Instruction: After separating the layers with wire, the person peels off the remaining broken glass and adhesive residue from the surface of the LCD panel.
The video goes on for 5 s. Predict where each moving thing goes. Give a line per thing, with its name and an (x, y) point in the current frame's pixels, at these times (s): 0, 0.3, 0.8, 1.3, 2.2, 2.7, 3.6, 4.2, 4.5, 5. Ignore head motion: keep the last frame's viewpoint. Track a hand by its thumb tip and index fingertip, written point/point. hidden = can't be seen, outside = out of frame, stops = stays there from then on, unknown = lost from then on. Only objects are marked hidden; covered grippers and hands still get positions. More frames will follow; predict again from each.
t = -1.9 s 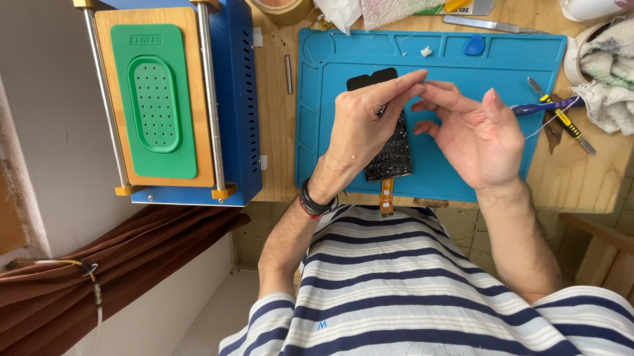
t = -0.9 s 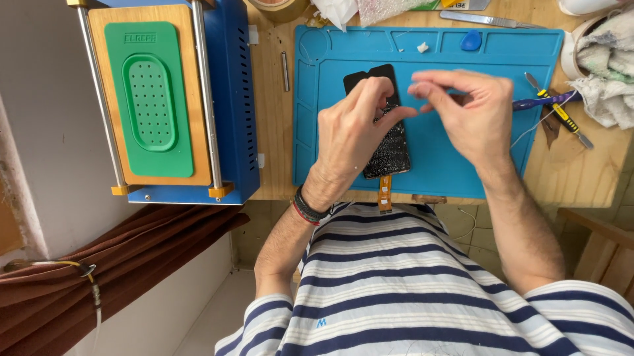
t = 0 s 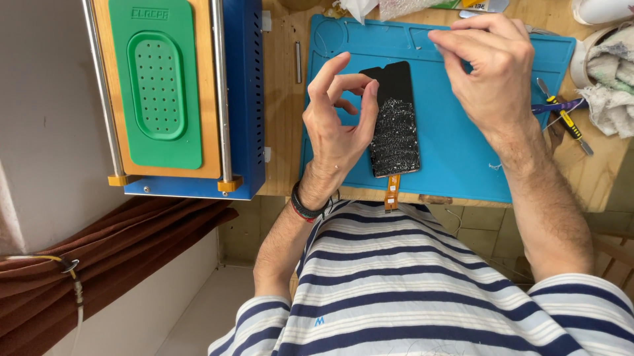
black phone LCD panel with orange flex cable: (390, 119) (390, 119) (390, 119) (403, 121) (416, 69) (419, 71) (424, 76) (426, 82) (429, 83) (432, 85)
left hand: (371, 85)/(347, 63) (369, 83)/(361, 67) (385, 151)/(363, 113) (381, 155)/(364, 119) (420, 74)/(401, 69) (424, 81)/(405, 69) (426, 83)/(418, 69) (423, 86)/(415, 71) (427, 89)/(419, 69) (431, 91)/(420, 67)
right hand: (442, 36)/(432, 37) (455, 30)/(443, 32) (407, 143)/(422, 127) (416, 141)/(422, 117) (443, 49)/(430, 34) (440, 52)/(423, 85) (447, 61)/(440, 54) (435, 68)/(416, 47) (456, 49)/(423, 52) (449, 50)/(424, 61)

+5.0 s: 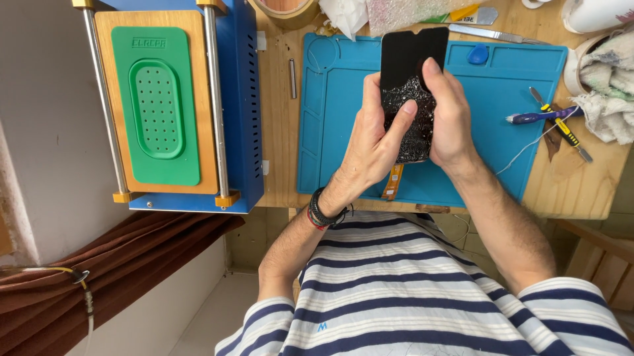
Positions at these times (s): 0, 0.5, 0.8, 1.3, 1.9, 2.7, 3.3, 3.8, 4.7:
black phone LCD panel with orange flex cable: (409, 98) (405, 97) (407, 99) (410, 99) (407, 101) (408, 100) (406, 100) (409, 99) (391, 93)
left hand: (411, 103)/(401, 79) (407, 99)/(399, 68) (409, 99)/(404, 71) (411, 98)/(401, 56) (409, 100)/(399, 54) (398, 111)/(396, 51) (386, 98)/(398, 46) (388, 97)/(397, 46) (375, 77)/(370, 44)
right hand: (428, 63)/(405, 74) (416, 68)/(402, 70) (405, 94)/(403, 82) (424, 75)/(398, 65) (409, 71)/(394, 71) (424, 84)/(401, 77) (406, 75)/(394, 69) (420, 68)/(398, 66) (419, 72)/(403, 50)

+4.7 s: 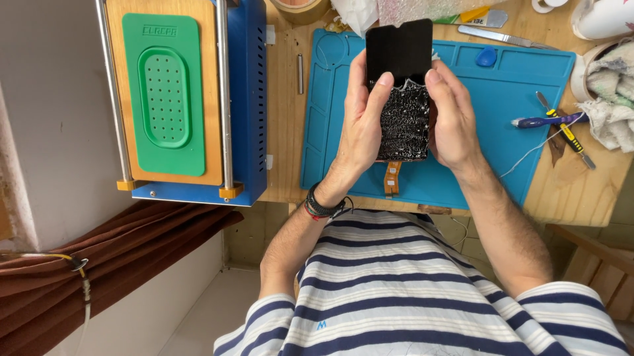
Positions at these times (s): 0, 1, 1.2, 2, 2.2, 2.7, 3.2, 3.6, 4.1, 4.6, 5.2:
black phone LCD panel with orange flex cable: (400, 93) (418, 92) (412, 94) (414, 90) (413, 90) (408, 86) (404, 83) (407, 87) (403, 85) (400, 85) (424, 88)
left hand: (385, 76)/(381, 42) (419, 103)/(417, 70) (418, 102)/(416, 73) (417, 100)/(412, 85) (414, 97)/(413, 70) (410, 95)/(408, 68) (405, 92)/(401, 76) (406, 97)/(399, 68) (403, 98)/(396, 74) (401, 95)/(394, 68) (396, 92)/(409, 57)
right hand: (430, 72)/(415, 50) (426, 68)/(443, 107) (426, 90)/(411, 99) (452, 74)/(412, 70) (427, 80)/(440, 104) (442, 61)/(454, 99) (445, 87)/(403, 88) (430, 74)/(404, 98) (427, 84)/(409, 99) (429, 82)/(402, 73) (425, 70)/(421, 70)

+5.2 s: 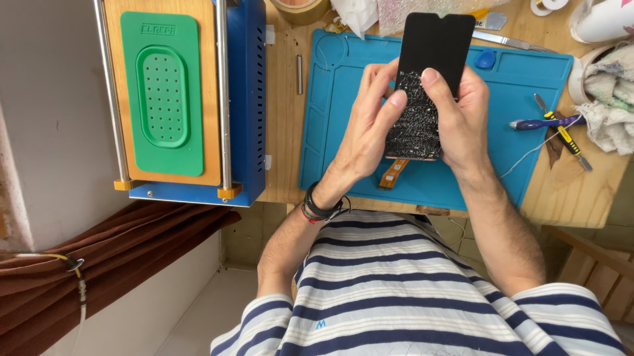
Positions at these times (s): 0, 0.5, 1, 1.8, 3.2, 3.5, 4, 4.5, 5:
black phone LCD panel with orange flex cable: (426, 89) (430, 93) (436, 89) (428, 91) (426, 94) (422, 94) (422, 93) (429, 91) (444, 82)
left hand: (398, 93)/(411, 58) (410, 80)/(404, 93) (408, 82)/(417, 80) (403, 79)/(416, 83) (416, 86)/(400, 94) (408, 73)/(399, 95) (406, 72)/(392, 97) (410, 73)/(416, 83) (422, 103)/(418, 58)
right hand: (427, 71)/(423, 71) (436, 70)/(437, 86) (443, 68)/(447, 87) (432, 72)/(431, 83) (435, 71)/(430, 82) (429, 74)/(429, 91) (432, 72)/(422, 76) (437, 68)/(428, 74) (456, 58)/(445, 60)

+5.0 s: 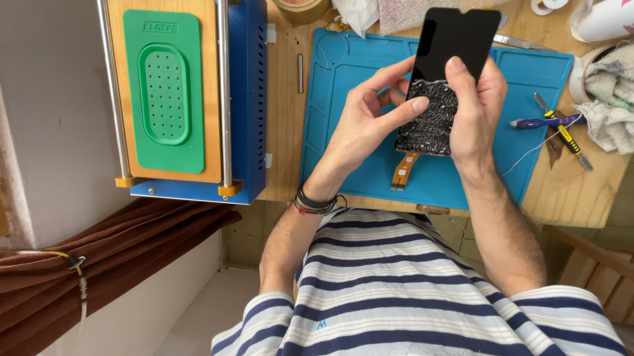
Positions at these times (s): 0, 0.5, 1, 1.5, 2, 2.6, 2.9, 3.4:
left hand: (421, 105)/(417, 60) (424, 105)/(417, 76) (421, 103)/(418, 72) (419, 103)/(418, 78) (422, 106)/(421, 83) (416, 98)/(414, 66) (417, 99)/(418, 84) (416, 100)/(417, 78)
right hand: (455, 60)/(444, 62) (435, 70)/(432, 62) (435, 61)/(434, 84) (458, 58)/(427, 75) (459, 66)/(433, 69) (438, 73)/(429, 75) (460, 72)/(431, 68) (467, 58)/(417, 48)

